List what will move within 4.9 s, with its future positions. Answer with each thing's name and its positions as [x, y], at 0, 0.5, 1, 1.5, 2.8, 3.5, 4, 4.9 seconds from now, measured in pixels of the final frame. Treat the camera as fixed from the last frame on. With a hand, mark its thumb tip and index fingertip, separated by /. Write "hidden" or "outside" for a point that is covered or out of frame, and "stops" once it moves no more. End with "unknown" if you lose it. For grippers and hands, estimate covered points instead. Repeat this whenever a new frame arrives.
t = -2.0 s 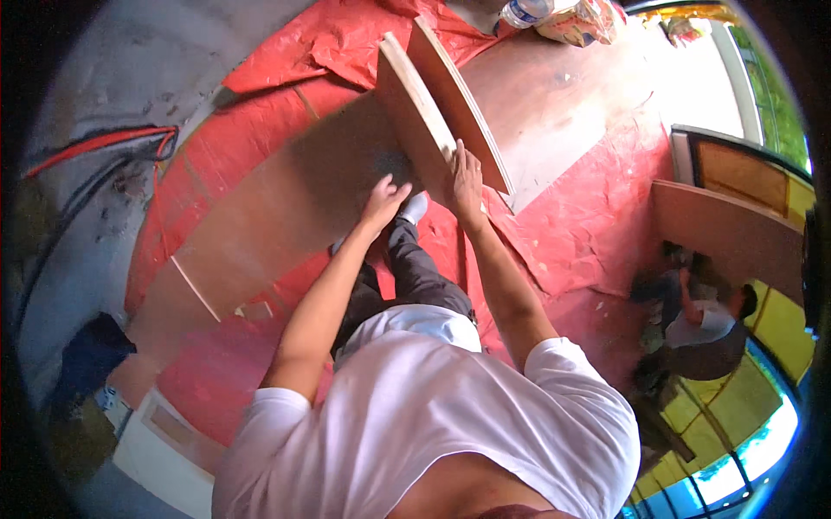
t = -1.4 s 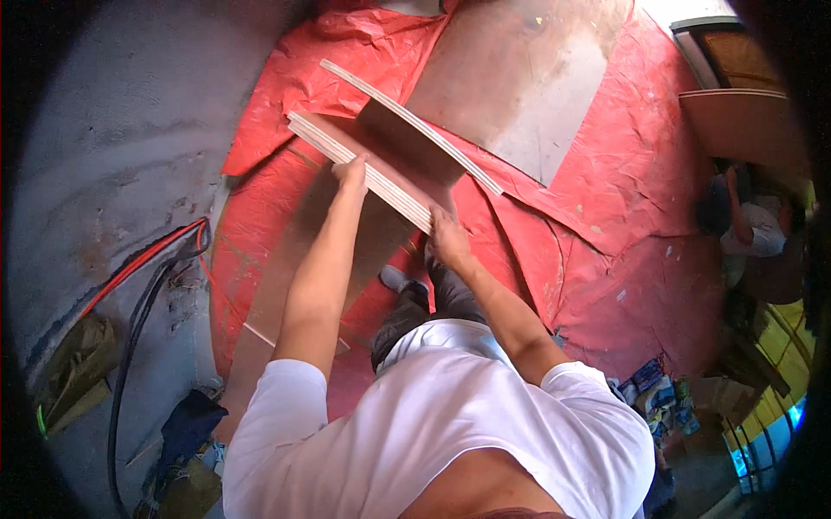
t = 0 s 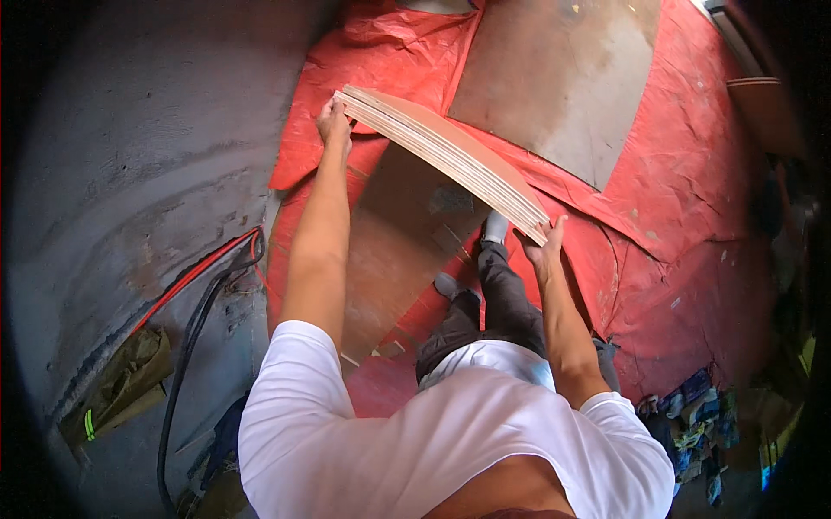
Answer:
left hand: [338, 97]/[342, 93] [329, 99]/[343, 97] [332, 90]/[345, 90] [318, 88]/[330, 87] [340, 97]/[343, 95] [339, 94]/[344, 91] [380, 64]/[387, 70] [354, 87]/[363, 86]
right hand: [566, 212]/[530, 200] [561, 210]/[527, 200] [557, 206]/[524, 193] [545, 196]/[515, 183] [557, 213]/[530, 196] [528, 222]/[524, 223] [570, 216]/[562, 216] [549, 225]/[541, 216]

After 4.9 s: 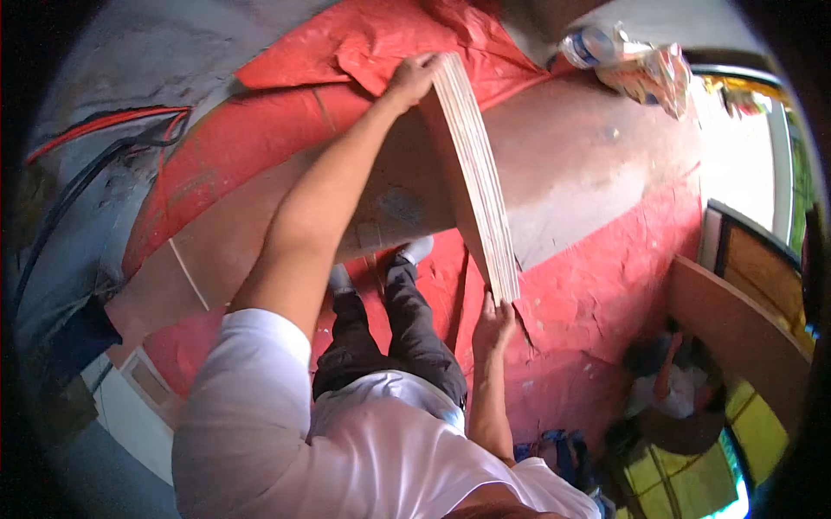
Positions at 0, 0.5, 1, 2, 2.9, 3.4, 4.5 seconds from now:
stack of plywood panels: [474, 175] [461, 171] [449, 172] [490, 167] [469, 154] stops
left hand: [428, 49]/[428, 53] [435, 47]/[433, 49] [433, 49]/[417, 55] [313, 317]/[314, 317] [305, 367]/[308, 366] [292, 381]/[293, 379] [236, 388]/[237, 387]
right hand: [502, 293]/[495, 279] [496, 294]/[522, 282] [481, 221]/[507, 203] [513, 200]/[516, 184] [455, 290]/[456, 282] [361, 276]/[364, 271] [239, 298]/[242, 294]

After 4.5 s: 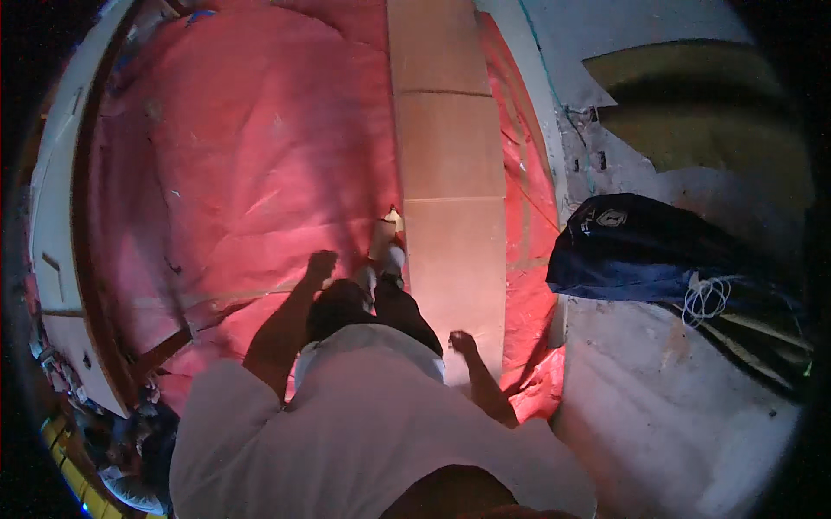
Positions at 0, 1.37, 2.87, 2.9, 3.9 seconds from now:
single plywood panel: [451, 143] [451, 143] [477, 261] [491, 287] [389, 444]
left hand: [324, 260]/[322, 260] [399, 205]/[399, 212] [327, 240]/[326, 240] [313, 237]/[311, 234] [381, 277]/[377, 279]
right hand: [437, 328]/[437, 326] [502, 206]/[521, 212] [490, 328]/[486, 327] [488, 330]/[484, 330] [362, 458]/[361, 455]

